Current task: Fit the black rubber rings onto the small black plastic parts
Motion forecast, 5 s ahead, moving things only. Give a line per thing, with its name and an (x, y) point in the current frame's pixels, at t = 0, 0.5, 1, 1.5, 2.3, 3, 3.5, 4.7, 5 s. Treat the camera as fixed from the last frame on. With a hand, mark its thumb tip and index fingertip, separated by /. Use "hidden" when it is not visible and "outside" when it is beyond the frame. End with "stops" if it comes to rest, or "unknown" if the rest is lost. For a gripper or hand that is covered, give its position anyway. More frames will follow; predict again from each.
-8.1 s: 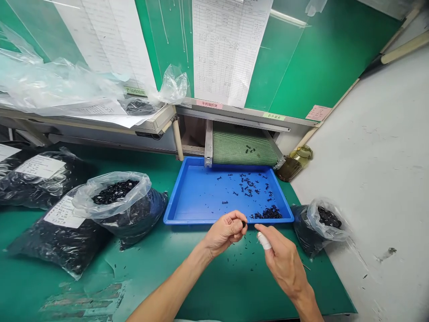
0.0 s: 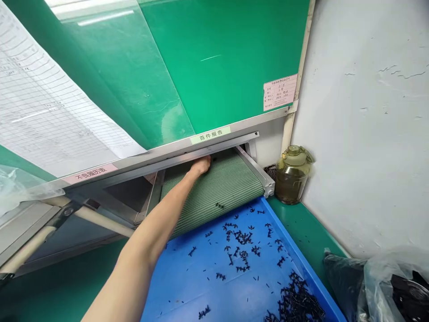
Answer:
left hand: (212, 163)/(210, 160) (223, 157)/(220, 157) outside unknown

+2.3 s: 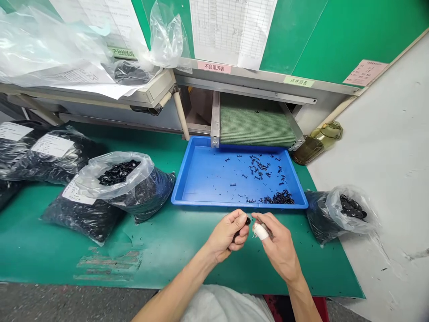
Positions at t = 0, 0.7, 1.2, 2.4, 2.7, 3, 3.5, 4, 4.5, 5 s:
handful of black plastic parts and rings: (241, 229) (237, 224) (233, 225) (206, 235) (209, 230) (217, 231) (233, 232) (230, 231) (236, 228) (232, 228)
thin metal rod tool: hidden (286, 239) (276, 219) hidden hidden hidden hidden hidden (283, 246) hidden
left hand: (247, 214)/(242, 223) (239, 220)/(239, 229) (233, 220)/(235, 230) (209, 217)/(211, 222) (209, 215)/(212, 216) (219, 216)/(220, 216) (234, 226)/(238, 231) (234, 220)/(234, 226) (236, 222)/(238, 228) (234, 221)/(233, 228)
right hand: (259, 226)/(249, 215) (257, 231)/(241, 220) (251, 225)/(239, 225) (231, 231)/(223, 228) (232, 235)/(226, 233) (229, 241)/(221, 236) (240, 230)/(240, 231) (253, 235)/(243, 223) (251, 234)/(241, 233) (242, 231)/(234, 227)

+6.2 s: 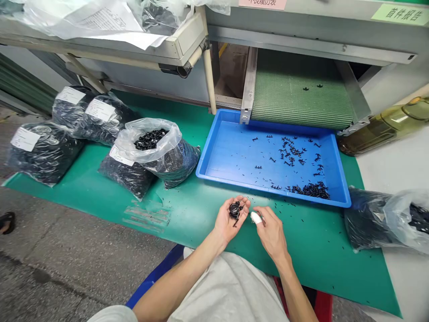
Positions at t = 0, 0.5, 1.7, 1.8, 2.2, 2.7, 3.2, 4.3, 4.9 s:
handful of black plastic parts and rings: (235, 210) (243, 214) (258, 214) (257, 214) (250, 210) (246, 211) (232, 216) (236, 216) (236, 220)
thin metal rod tool: hidden hidden (312, 238) (311, 238) (285, 258) hidden hidden (307, 233) (308, 239)
left hand: (235, 198)/(239, 198) (245, 200)/(251, 200) (261, 207)/(259, 219) (260, 207)/(257, 220) (253, 207)/(249, 215) (248, 206)/(243, 216) (238, 204)/(241, 210) (242, 206)/(242, 210) (243, 208)/(241, 213)
right hand: (258, 215)/(250, 210) (261, 220)/(250, 210) (274, 223)/(263, 217) (272, 222)/(262, 217) (257, 220)/(250, 216) (253, 215)/(246, 208) (256, 218)/(247, 204) (273, 217)/(268, 217) (273, 219)/(267, 221)

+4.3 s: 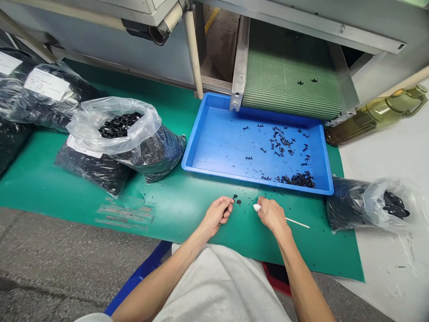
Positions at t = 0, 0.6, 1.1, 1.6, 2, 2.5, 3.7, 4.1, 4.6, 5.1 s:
handful of black plastic parts and rings: (226, 210) (226, 214) (230, 221) (232, 216) (237, 217) (240, 215) (243, 213) (243, 212) (246, 214) (242, 211)
thin metal rod tool: (294, 222) (296, 227) (294, 244) (290, 228) (293, 231) (296, 235) hidden hidden (300, 237) (296, 234)
left hand: (232, 200)/(233, 203) (234, 201)/(232, 207) (239, 212)/(244, 212) (237, 202)/(240, 209) (245, 202)/(243, 211) (246, 199)/(245, 209) (249, 207)/(246, 216) (247, 208)/(249, 215) (248, 210)/(247, 218) (245, 210)/(245, 215)
right hand: (263, 208)/(258, 208) (262, 211)/(257, 213) (261, 219)/(249, 213) (257, 221)/(243, 214) (253, 212)/(243, 209) (264, 223)/(250, 211) (256, 217)/(246, 210) (260, 223)/(248, 207) (262, 221)/(252, 220) (255, 218)/(247, 217)

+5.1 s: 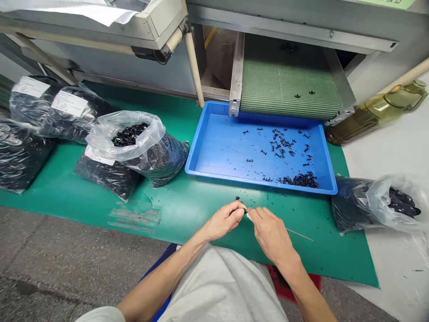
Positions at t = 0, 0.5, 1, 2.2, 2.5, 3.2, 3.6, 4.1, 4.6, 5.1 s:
handful of black plastic parts and rings: (243, 211) (237, 207) (237, 206) (237, 209) (238, 213) (244, 205) (248, 205) (231, 201) (240, 210) (210, 202)
left hand: (244, 210)/(246, 215) (238, 204)/(237, 210) (237, 201)/(233, 209) (233, 197)/(240, 198) (235, 198)/(241, 200) (240, 192)/(246, 193) (253, 196)/(256, 197) (229, 189)/(234, 189) (244, 200)/(248, 199) (212, 190)/(214, 194)
right hand: (256, 218)/(248, 217) (243, 212)/(235, 210) (243, 212)/(234, 202) (240, 220)/(235, 217) (245, 223)/(241, 217) (245, 217)/(243, 208) (268, 224)/(263, 223) (264, 231)/(257, 226) (298, 269)/(290, 258) (274, 234)/(269, 221)

